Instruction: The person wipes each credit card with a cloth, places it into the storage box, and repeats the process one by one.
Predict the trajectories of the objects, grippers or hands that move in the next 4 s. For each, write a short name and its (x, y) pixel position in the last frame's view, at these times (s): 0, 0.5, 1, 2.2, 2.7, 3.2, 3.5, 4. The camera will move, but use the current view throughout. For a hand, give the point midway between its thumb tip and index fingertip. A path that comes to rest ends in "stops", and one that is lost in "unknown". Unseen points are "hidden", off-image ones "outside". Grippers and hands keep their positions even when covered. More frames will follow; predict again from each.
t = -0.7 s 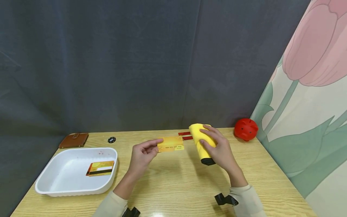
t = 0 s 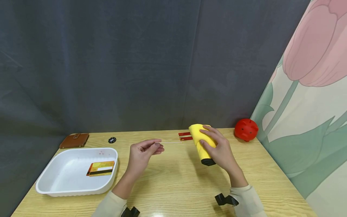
yellow cleaning cloth: (203, 143) (203, 144) (204, 143) (197, 147) (180, 156) (183, 154) (189, 149) (203, 142)
yellow credit card: (171, 142) (166, 141) (169, 143) (169, 141) (162, 145) (166, 146) (172, 145) (166, 141)
right hand: (204, 137) (204, 136) (205, 136) (198, 140) (179, 152) (182, 149) (189, 144) (204, 136)

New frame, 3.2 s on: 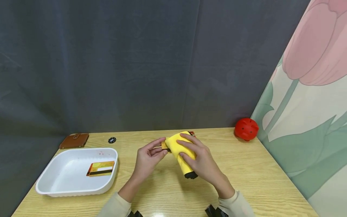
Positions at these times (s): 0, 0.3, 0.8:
yellow cleaning cloth: (183, 154) (189, 149) (203, 142)
left hand: (170, 146) (170, 145) (161, 142)
right hand: (182, 149) (189, 143) (204, 136)

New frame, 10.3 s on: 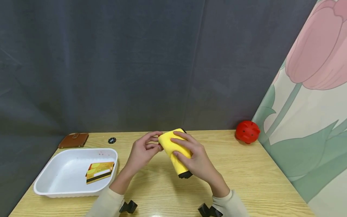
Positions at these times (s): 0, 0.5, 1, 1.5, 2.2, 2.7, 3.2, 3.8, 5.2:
yellow cleaning cloth: (177, 152) (179, 149) (196, 143) (203, 140) (204, 140) (206, 140) (206, 140) (206, 140) (181, 151)
red credit card: hidden (163, 141) (164, 137) (166, 139) (170, 145) (163, 142) (160, 136) (161, 134) (164, 141)
left hand: (166, 140) (166, 139) (160, 138) (161, 140) (163, 148) (158, 142) (155, 138) (158, 137) (168, 141)
right hand: (176, 147) (178, 144) (196, 136) (205, 133) (206, 133) (208, 132) (208, 133) (208, 132) (181, 146)

